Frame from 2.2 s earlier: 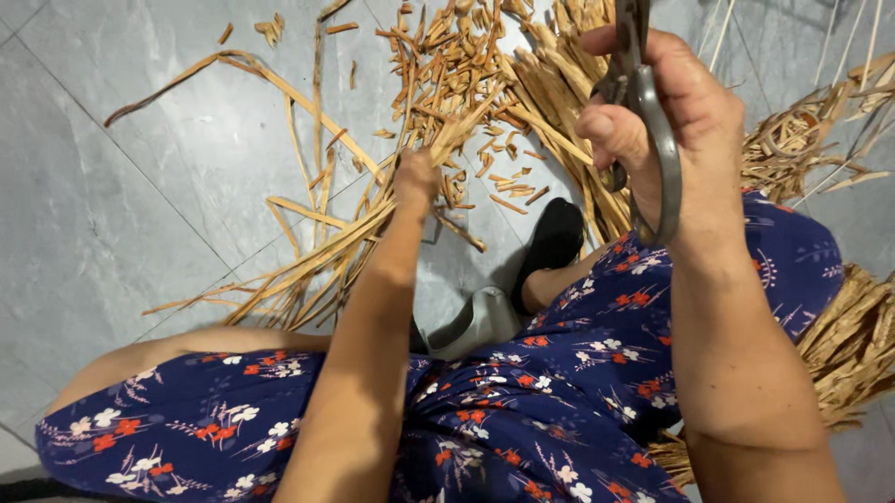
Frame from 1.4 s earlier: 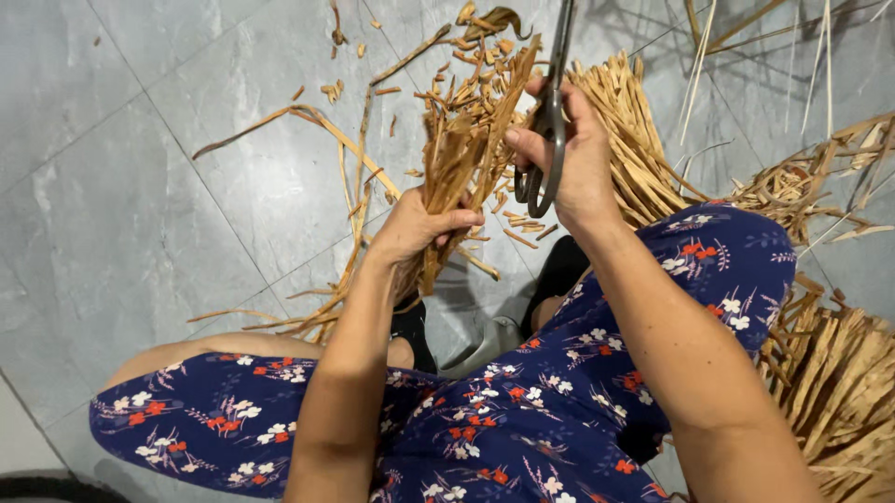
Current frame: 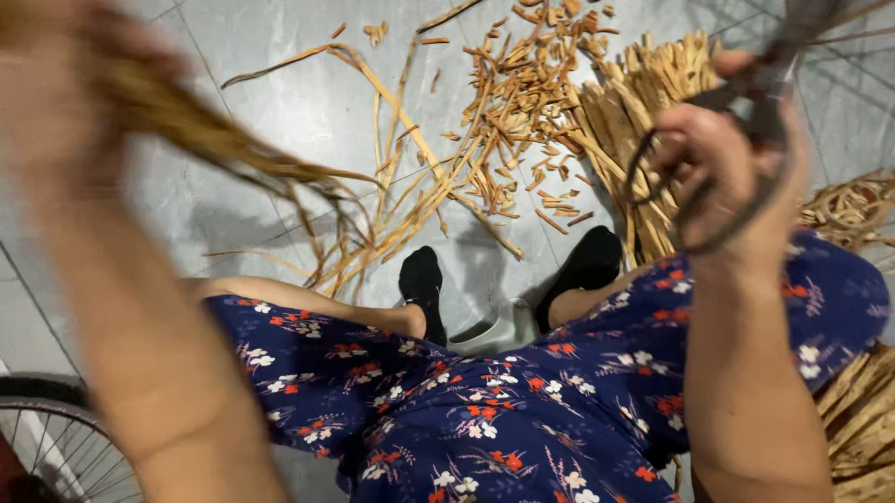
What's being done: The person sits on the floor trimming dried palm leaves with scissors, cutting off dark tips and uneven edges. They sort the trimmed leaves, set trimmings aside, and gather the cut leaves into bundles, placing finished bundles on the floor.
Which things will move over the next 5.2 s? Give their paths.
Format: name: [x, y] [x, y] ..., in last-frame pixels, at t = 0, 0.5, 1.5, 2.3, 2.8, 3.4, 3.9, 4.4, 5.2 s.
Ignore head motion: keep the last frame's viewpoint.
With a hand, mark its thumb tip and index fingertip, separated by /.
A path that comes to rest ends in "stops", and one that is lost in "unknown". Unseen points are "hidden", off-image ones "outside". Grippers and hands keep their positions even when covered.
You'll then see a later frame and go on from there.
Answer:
dark metal scissors: [748, 101] [758, 96] [727, 86] [738, 90] [722, 95] [714, 100] [720, 99] [738, 103] [660, 117]
handful of long dried palm leaves: [182, 119] [203, 173] [337, 89] [372, 184] [360, 196] [353, 221] [290, 113] [297, 185] [385, 172]
left hand: outside/[158, 16] [339, 68]/[331, 64] [364, 39]/[363, 37] [427, 141]/[433, 128] [415, 166]/[421, 156] [421, 182]/[409, 171] [327, 91]/[309, 76] [315, 157]/[307, 152] [427, 136]/[417, 125]
right hand: [691, 116]/[716, 74] [710, 132]/[728, 93] [670, 121]/[688, 88] [685, 126]/[702, 92] [669, 123]/[690, 88] [664, 115]/[687, 75] [669, 123]/[690, 79] [682, 132]/[701, 94] [615, 148]/[630, 117]

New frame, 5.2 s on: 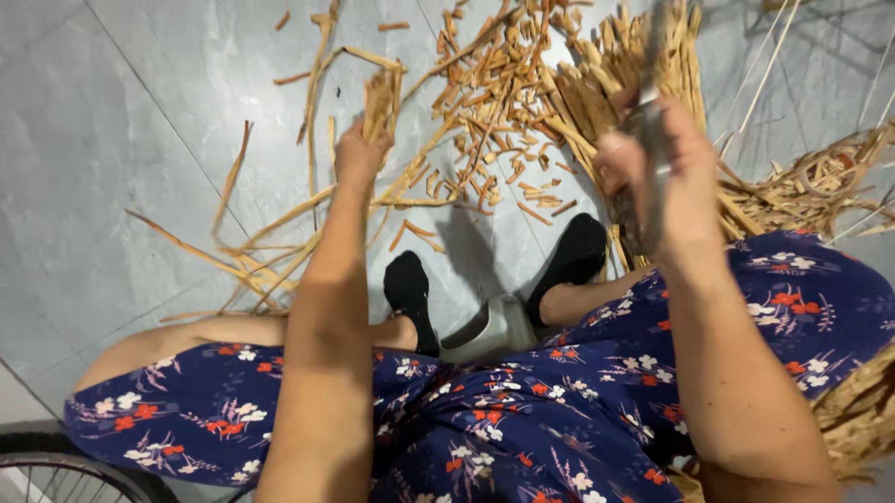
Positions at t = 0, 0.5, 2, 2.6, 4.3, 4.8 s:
dark metal scissors: [647, 112] [538, 134] [546, 123] [622, 140] [664, 124] [652, 117]
handful of long dried palm leaves: [357, 175] [360, 120] [352, 119] [87, 182] hidden [295, 252]
left hand: [397, 132]/[385, 120] [412, 95]/[402, 80] [400, 111]/[398, 81] [4, 39]/outside unknown
right hand: [602, 147]/[614, 111] [510, 167]/[532, 117] [516, 143]/[523, 135] [590, 165]/[588, 146] [635, 152]/[628, 137] [617, 140]/[615, 125]

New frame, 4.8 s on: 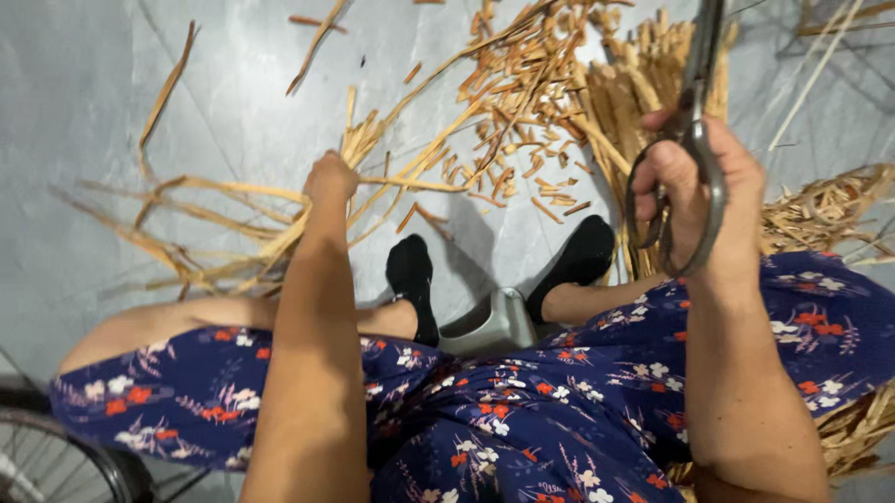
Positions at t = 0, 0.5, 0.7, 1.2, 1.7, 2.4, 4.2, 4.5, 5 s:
dark metal scissors: [691, 123] [680, 125] [672, 122] [559, 138] [493, 185] [533, 167] [689, 128] stops
handful of long dried palm leaves: [294, 224] [280, 201] [265, 194] [356, 149] [369, 154] [383, 153] [81, 185] [279, 145] [298, 217]
left hand: [351, 165]/[339, 158] [319, 125]/[312, 118] [318, 119]/[303, 112] [385, 164]/[384, 158] [406, 142]/[406, 120] [414, 135]/[421, 108] [31, 58]/outside [321, 87]/[297, 83] [360, 143]/[347, 141]
right hand: [654, 142]/[650, 127] [641, 139]/[641, 123] [636, 133]/[636, 123] [541, 133]/[533, 135] [472, 220]/[480, 182] [498, 199]/[516, 142] [702, 136]/[643, 130] [696, 146]/[649, 140] [685, 143]/[641, 144]

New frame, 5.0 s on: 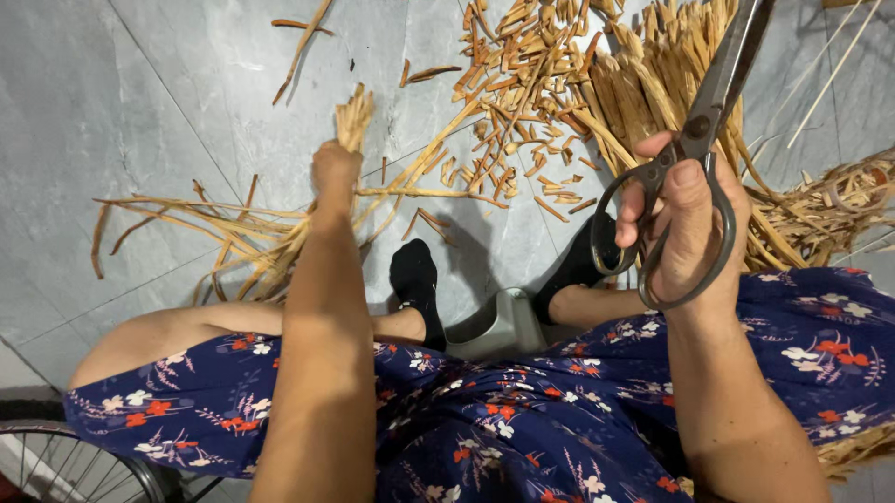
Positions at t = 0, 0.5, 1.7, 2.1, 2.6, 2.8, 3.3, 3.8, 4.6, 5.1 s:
dark metal scissors: [691, 147] [693, 154] [683, 132] [560, 139] [463, 151] [499, 138] [479, 162] [634, 150] [668, 159] [672, 160]
handful of long dried palm leaves: [301, 224] [329, 175] hidden [306, 113] [278, 149] [96, 168] [411, 149] [149, 199] [335, 231] [345, 232]
left hand: [357, 144]/[344, 142] [416, 107]/[397, 88] unknown
right hand: [691, 165]/[646, 156] [692, 180]/[646, 164] [677, 162]/[636, 149] [509, 175]/[536, 127] [467, 189]/[469, 144] [489, 176]/[497, 135] [483, 201]/[482, 156] [598, 136]/[621, 108] [637, 166]/[647, 135] [645, 168]/[659, 134]

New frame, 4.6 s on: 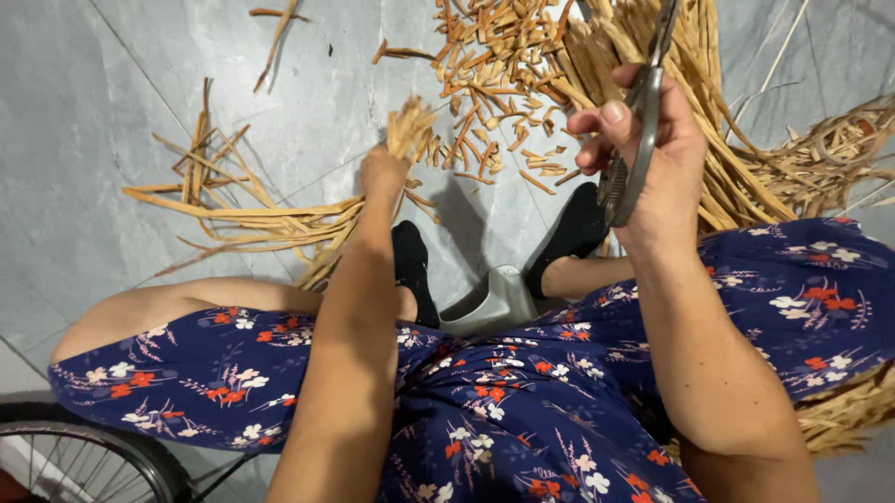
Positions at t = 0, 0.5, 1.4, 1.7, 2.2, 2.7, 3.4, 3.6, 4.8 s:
dark metal scissors: [643, 105] [645, 102] [509, 119] [502, 115] [462, 136] [486, 192] stops
handful of long dried palm leaves: [329, 221] [339, 221] [356, 108] [311, 84] [91, 118] outside outside outside [242, 0]
left hand: [407, 151]/[395, 147] [421, 168]/[401, 161] [399, 105]/[391, 90] [352, 63]/[339, 40] [80, 105]/[41, 54] outside outside outside outside
right hand: [609, 107]/[619, 78] [617, 108]/[630, 76] [491, 160]/[501, 135] [482, 140]/[495, 124] [440, 150]/[449, 125] [302, 108]/outside [603, 97]/[608, 64] [603, 102]/[608, 69] [576, 42]/[575, 20]

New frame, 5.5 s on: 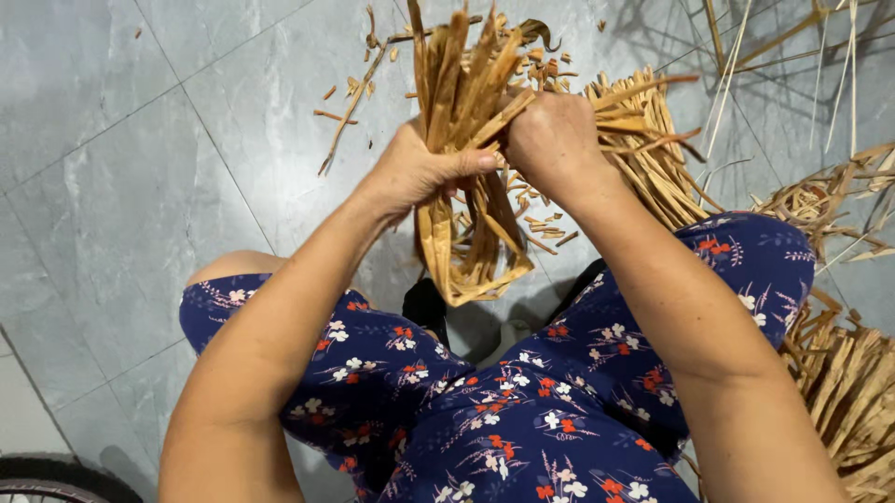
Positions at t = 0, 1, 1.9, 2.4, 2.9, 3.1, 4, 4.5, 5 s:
dark metal scissors: [497, 231] [497, 231] [502, 216] [502, 215] [532, 180] [575, 194] [579, 187] [564, 191] [615, 118]
handful of long dried palm leaves: [461, 182] [426, 176] [345, 129] [345, 124] [356, 115] [357, 122] [394, 156] [410, 166] [279, 121]
left hand: [489, 156]/[479, 141] [443, 168]/[448, 141] [356, 163]/[342, 133] [352, 162]/[341, 140] [357, 157]/[346, 133] [369, 151]/[354, 117] [424, 174]/[439, 151] [419, 192]/[427, 172] [287, 144]/[262, 108]
right hand: [507, 120]/[507, 116] [475, 102]/[478, 83] [478, 243]/[500, 212] [487, 229]/[519, 203] [526, 210]/[533, 170] [571, 247]/[562, 171] [593, 243]/[575, 164] [568, 207]/[551, 150] [614, 133]/[602, 101]

